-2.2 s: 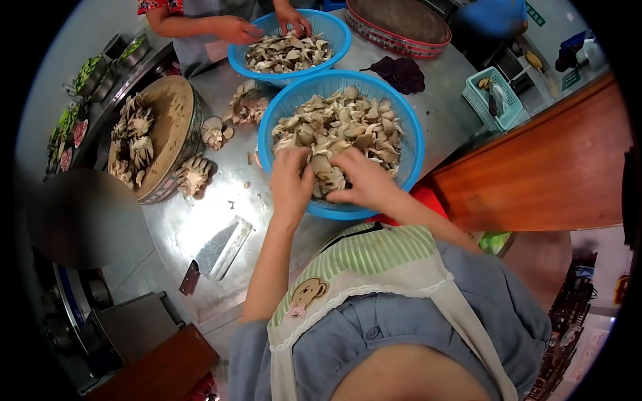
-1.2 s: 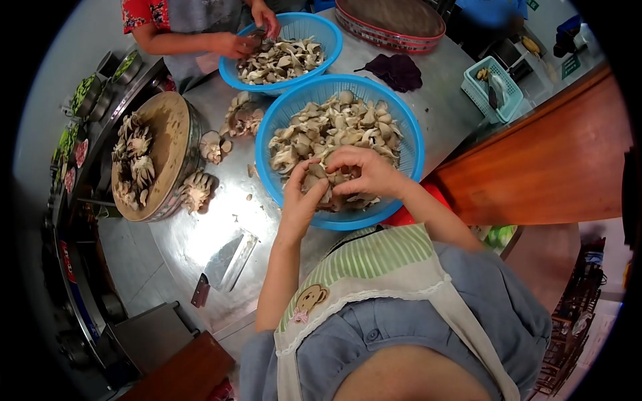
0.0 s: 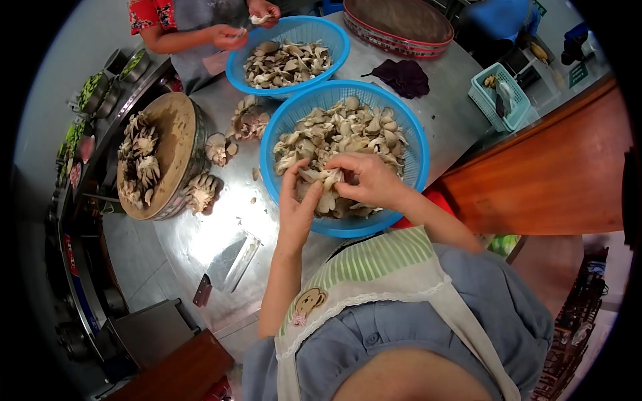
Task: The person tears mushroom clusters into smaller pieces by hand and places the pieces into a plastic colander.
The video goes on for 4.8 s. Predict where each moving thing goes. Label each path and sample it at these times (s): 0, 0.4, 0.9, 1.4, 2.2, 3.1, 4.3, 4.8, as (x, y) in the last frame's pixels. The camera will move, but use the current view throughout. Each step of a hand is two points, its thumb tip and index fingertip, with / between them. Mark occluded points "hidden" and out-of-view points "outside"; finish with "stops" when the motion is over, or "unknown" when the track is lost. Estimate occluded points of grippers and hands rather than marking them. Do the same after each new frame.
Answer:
small oyster mushroom cluster: (317, 184) (280, 185) (291, 181) hidden hidden hidden hidden hidden
grey oyster mushroom piece: hidden hidden (380, 186) (342, 167) (344, 172) (308, 186) hidden hidden
left hand: (320, 183)/(309, 160) (283, 179)/(270, 158) (297, 184)/(280, 162) (336, 190)/(326, 159) (341, 184)/(337, 176) (317, 184)/(314, 170) (331, 194)/(330, 184) (336, 170)/(324, 141)
right hand: (338, 185)/(329, 167) (358, 146)/(358, 124) (389, 185)/(383, 160) (342, 177)/(345, 161) (357, 164)/(355, 163) (364, 152)/(368, 138) (343, 185)/(338, 184) (363, 141)/(367, 113)

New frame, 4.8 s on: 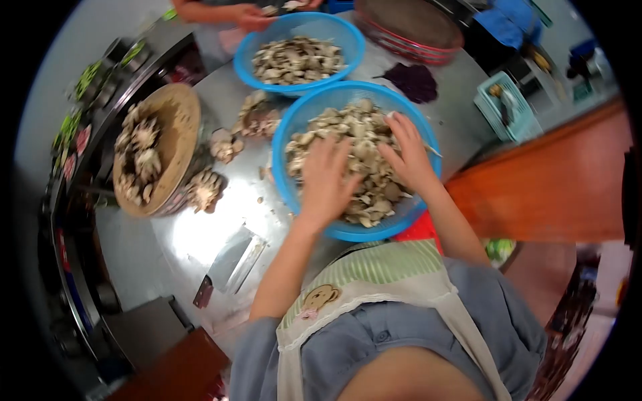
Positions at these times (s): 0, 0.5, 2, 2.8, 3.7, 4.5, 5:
large-capped oyster mushroom cluster: (225, 145) (225, 145) (376, 171) (377, 157) (374, 158) (386, 145) (344, 162)
left hand: (355, 175)/(346, 144) (267, 170)/(257, 153) (238, 143)/(235, 135) (341, 149)/(335, 124) (341, 173)/(343, 165) (353, 168)/(350, 153) (340, 154)/(345, 142)
right hand: (382, 146)/(388, 119) (364, 174)/(367, 141) (370, 155)/(358, 143) (403, 149)/(390, 138) (380, 173)/(392, 144) (406, 149)/(410, 122) (364, 177)/(368, 154)

